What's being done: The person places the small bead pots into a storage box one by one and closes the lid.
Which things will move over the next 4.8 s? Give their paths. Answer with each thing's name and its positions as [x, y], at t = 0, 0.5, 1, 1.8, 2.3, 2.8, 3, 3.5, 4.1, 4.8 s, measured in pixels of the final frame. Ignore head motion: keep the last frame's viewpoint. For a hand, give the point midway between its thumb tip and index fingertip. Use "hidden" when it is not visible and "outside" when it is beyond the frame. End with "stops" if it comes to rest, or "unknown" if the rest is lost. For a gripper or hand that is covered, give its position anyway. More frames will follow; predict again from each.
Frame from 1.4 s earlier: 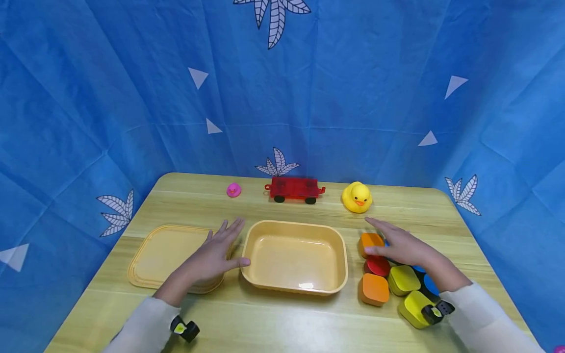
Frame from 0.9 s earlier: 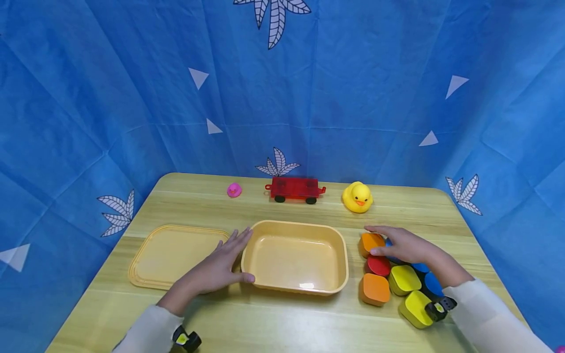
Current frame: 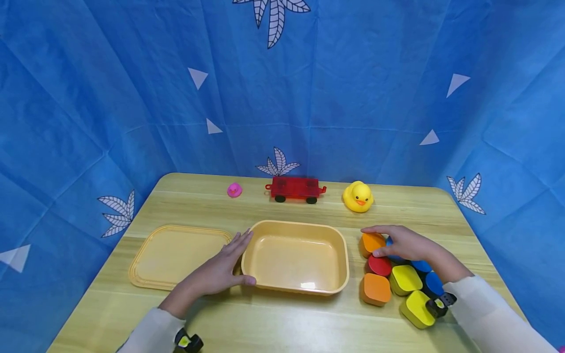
orange square bead pot: [373, 243] [372, 242] [372, 239] [361, 229] [333, 228] [302, 234] [292, 236] [274, 241] [266, 241] [268, 243]
right hand: [367, 242] [367, 241] [368, 237] [356, 224] [330, 224] [298, 231] [287, 234] [272, 240] [264, 240] [272, 235]

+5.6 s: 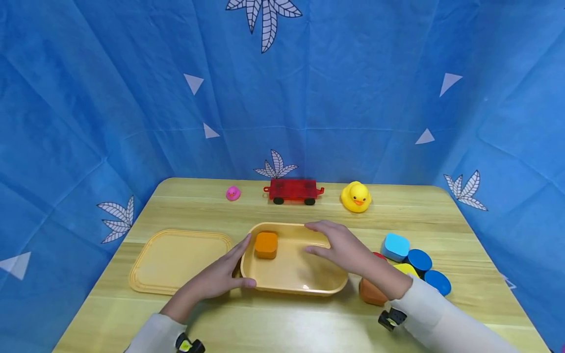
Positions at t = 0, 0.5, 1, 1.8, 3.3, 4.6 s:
light blue square bead pot: [395, 246] [395, 246] [395, 246] [394, 245] [354, 230] [295, 243]
right hand: [305, 236] [342, 234] [373, 231] [385, 242] [346, 228] [289, 242]

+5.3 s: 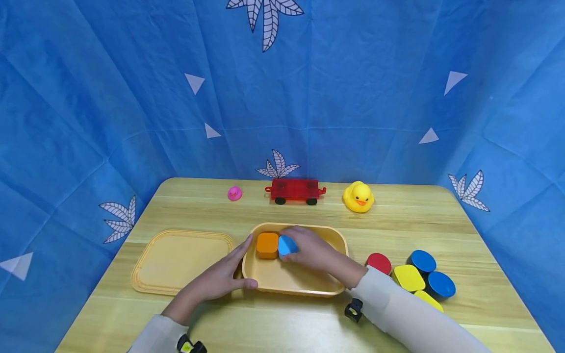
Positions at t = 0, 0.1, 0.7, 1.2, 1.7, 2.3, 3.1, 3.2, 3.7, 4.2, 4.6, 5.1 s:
orange square bead pot: [377, 292] [377, 292] [377, 292] [377, 292] [377, 292] [377, 292] [377, 290] [377, 289] [375, 288] [370, 275] [355, 256] [329, 245]
right hand: [282, 244] [282, 244] [293, 241] [310, 239] [330, 241] [354, 252] [361, 282] [362, 283] [362, 285] [357, 268] [345, 251] [321, 242]

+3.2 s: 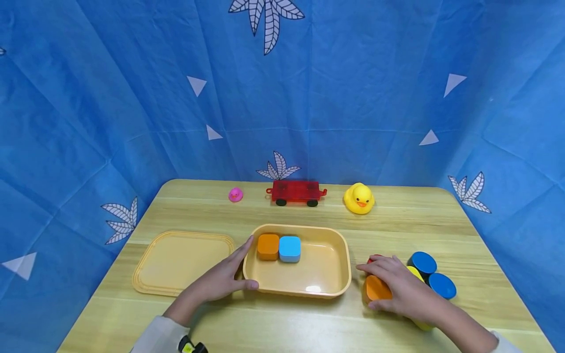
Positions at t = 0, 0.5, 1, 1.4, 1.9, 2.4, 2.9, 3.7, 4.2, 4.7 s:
orange square bead pot: [378, 290] [376, 289] [371, 275] [355, 257] [330, 246] [314, 246] [310, 249] stops
right hand: [362, 284] [362, 286] [358, 269] [346, 252] [321, 243] [308, 245] [303, 248] [321, 244] [360, 244] [368, 261]

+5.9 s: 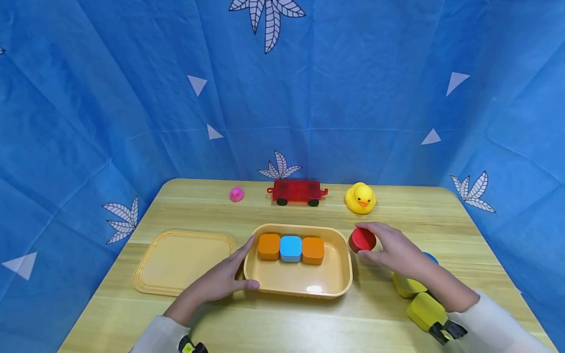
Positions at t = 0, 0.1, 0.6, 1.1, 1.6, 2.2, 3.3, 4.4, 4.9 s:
red round bead pot: [362, 240] [357, 239] [337, 242] [334, 245] [331, 250] stops
right hand: [358, 238] [353, 238] [333, 241] [329, 244] [325, 249] [330, 247] [384, 269] [395, 281] [387, 273]

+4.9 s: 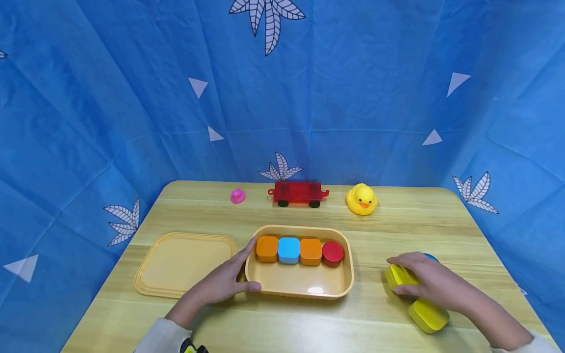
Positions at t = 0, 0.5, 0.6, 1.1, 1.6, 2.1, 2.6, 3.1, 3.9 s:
yellow rectangular bead pot: [402, 279] [379, 261] [374, 258] [338, 254] [311, 260] [291, 261] [276, 265] [270, 267] [269, 270]
right hand: [389, 275] [368, 256] [362, 253] [326, 249] [300, 255] [285, 262] [272, 265] [266, 268] [266, 270]

